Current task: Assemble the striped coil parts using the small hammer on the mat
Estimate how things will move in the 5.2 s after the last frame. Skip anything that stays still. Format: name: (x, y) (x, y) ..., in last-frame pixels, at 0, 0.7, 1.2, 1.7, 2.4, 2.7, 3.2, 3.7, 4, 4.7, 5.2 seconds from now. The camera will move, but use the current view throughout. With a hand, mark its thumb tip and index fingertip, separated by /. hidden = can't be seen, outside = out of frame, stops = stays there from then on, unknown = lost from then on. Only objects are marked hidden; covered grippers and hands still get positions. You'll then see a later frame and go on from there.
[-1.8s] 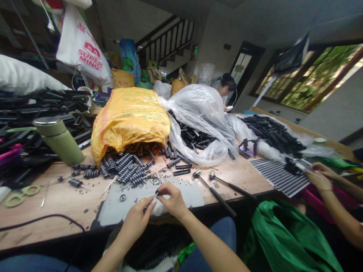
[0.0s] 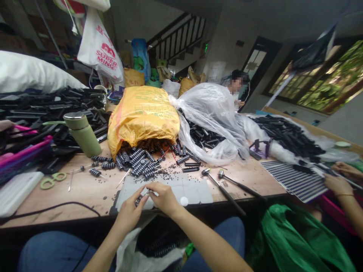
striped coil part: (138, 200) (136, 189) (161, 188) (162, 181) (161, 181) (167, 185) (163, 185) (153, 186) (154, 184) (174, 188) (171, 183)
left hand: (147, 196)/(147, 188) (144, 185)/(144, 180) (168, 187)/(168, 179) (168, 180)/(167, 173) (168, 179)/(167, 173) (173, 183)/(172, 177) (168, 182)/(166, 176) (155, 177)/(154, 176) (161, 181)/(161, 177) (179, 187)/(179, 181) (176, 183)/(176, 175)
right hand: (150, 194)/(143, 189) (146, 170)/(145, 174) (171, 178)/(170, 179) (171, 167)/(167, 165) (169, 167)/(168, 170) (176, 174)/(175, 176) (170, 167)/(167, 169) (161, 165)/(159, 162) (168, 170)/(165, 166) (182, 184)/(176, 179) (185, 182)/(177, 171)

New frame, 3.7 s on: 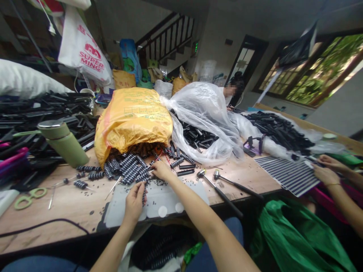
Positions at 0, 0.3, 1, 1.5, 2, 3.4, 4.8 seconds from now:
small hammer with black grip: (219, 193) (219, 193) (219, 193) (219, 193) (219, 193) (219, 193) (178, 211)
striped coil part: (144, 196) (146, 194) (167, 196) (164, 191) (164, 180) (171, 198) (178, 196)
black plastic housing: (185, 172) (185, 172) (185, 172) (185, 172) (172, 180) (174, 197) (180, 196)
left hand: (145, 186)/(146, 184) (153, 190)/(153, 185) (172, 195)/(173, 188) (169, 190)/(169, 181) (173, 179)/(169, 183) (175, 185)/(178, 185) (182, 214)/(182, 196)
right hand: (154, 170)/(151, 168) (161, 176)/(157, 172) (175, 191)/(169, 186) (178, 189)/(169, 178) (173, 184)/(174, 175) (170, 213)/(176, 179) (184, 217)/(183, 222)

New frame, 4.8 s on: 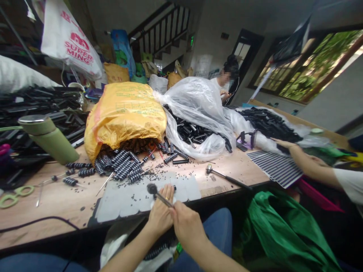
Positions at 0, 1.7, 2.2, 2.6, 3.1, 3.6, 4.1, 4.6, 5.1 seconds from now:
small hammer with black grip: (169, 204) (193, 183) stops
striped coil part: hidden hidden hidden hidden (126, 187) (117, 195) (118, 199) (96, 208) (78, 207)
right hand: (174, 209)/(173, 214) (165, 263)/(166, 258) (153, 220)/(154, 217) (147, 168)/(146, 169) (141, 167)/(143, 169) (139, 169)/(139, 166) (126, 189)/(128, 186) (106, 194)/(105, 193) (88, 195)/(86, 194)

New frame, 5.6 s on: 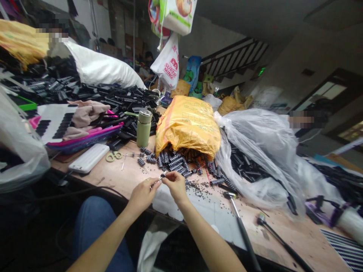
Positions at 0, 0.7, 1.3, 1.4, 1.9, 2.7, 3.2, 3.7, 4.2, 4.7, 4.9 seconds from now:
striped coil part: (154, 184) (145, 183) (170, 189) (174, 189) (182, 194) (179, 190) (185, 190) (205, 205) (212, 207) (202, 200) (198, 195)
left hand: (159, 182)/(161, 180) (153, 179)/(152, 177) (177, 187)/(177, 180) (181, 189)/(181, 181) (189, 194)/(188, 186) (187, 187)/(185, 183) (192, 189)/(191, 187) (213, 206)/(211, 200) (219, 207)/(218, 200) (208, 190)/(205, 187) (205, 185)/(202, 185)
right hand: (162, 179)/(166, 176) (165, 168)/(162, 172) (181, 177)/(179, 180) (185, 180)/(183, 182) (196, 185)/(193, 186) (195, 176)/(192, 174) (200, 179)/(199, 177) (213, 201)/(213, 197) (224, 208)/(220, 201) (203, 172)/(199, 172) (203, 174)/(200, 173)

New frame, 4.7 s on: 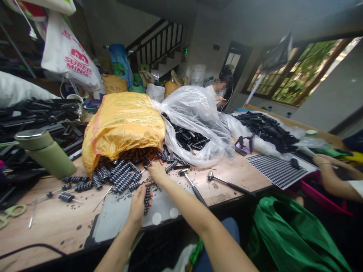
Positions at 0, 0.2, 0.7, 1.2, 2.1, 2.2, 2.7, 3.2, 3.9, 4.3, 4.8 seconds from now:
small hammer with black grip: (195, 190) (195, 190) (195, 190) (195, 190) (195, 190) (195, 190) (195, 190) (195, 190) (190, 204) (188, 207) (168, 218)
striped coil part: (147, 199) (140, 198) (161, 192) (163, 193) (156, 193) (155, 201) (156, 208) (163, 195) (168, 199) stops
black plastic housing: hidden hidden hidden hidden (166, 196) (164, 200) (160, 207) (165, 196) (170, 201) stops
left hand: (148, 187)/(150, 184) (142, 185)/(145, 185) (167, 191)/(167, 184) (168, 193)/(167, 185) (164, 191)/(164, 189) (158, 187)/(162, 183) (162, 187)/(163, 190) (167, 195)/(168, 188) (159, 204)/(169, 197) (159, 206)/(169, 197) (174, 216)/(174, 196)
right hand: (150, 168)/(148, 170) (151, 171)/(149, 171) (168, 187)/(166, 183) (175, 177)/(171, 171) (164, 216)/(165, 177) (161, 222)/(165, 177) (157, 227)/(159, 187) (160, 218)/(165, 185) (195, 205)/(193, 214) (191, 206)/(191, 216) (171, 218)/(174, 224)

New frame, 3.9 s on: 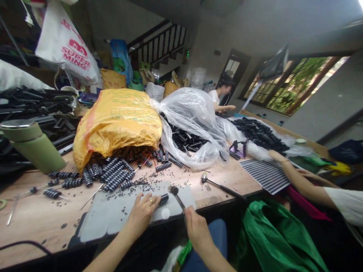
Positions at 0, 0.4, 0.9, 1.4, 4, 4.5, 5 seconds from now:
small hammer with black grip: (183, 206) (180, 209) (159, 219) (192, 196) stops
striped coil part: (161, 199) (160, 199) (162, 199) (165, 229) hidden hidden hidden
black plastic housing: (162, 202) (161, 201) (164, 199) (167, 232) hidden hidden hidden
left hand: (151, 204)/(161, 198) (151, 207)/(162, 198) (165, 217)/(167, 197) (158, 232)/(169, 221) unknown
right hand: (187, 207)/(185, 216) (183, 208)/(183, 218) (163, 219)/(164, 226) (188, 192)/(191, 196) (140, 174)/(142, 170) (155, 192)/(157, 186) (155, 193)/(151, 188)

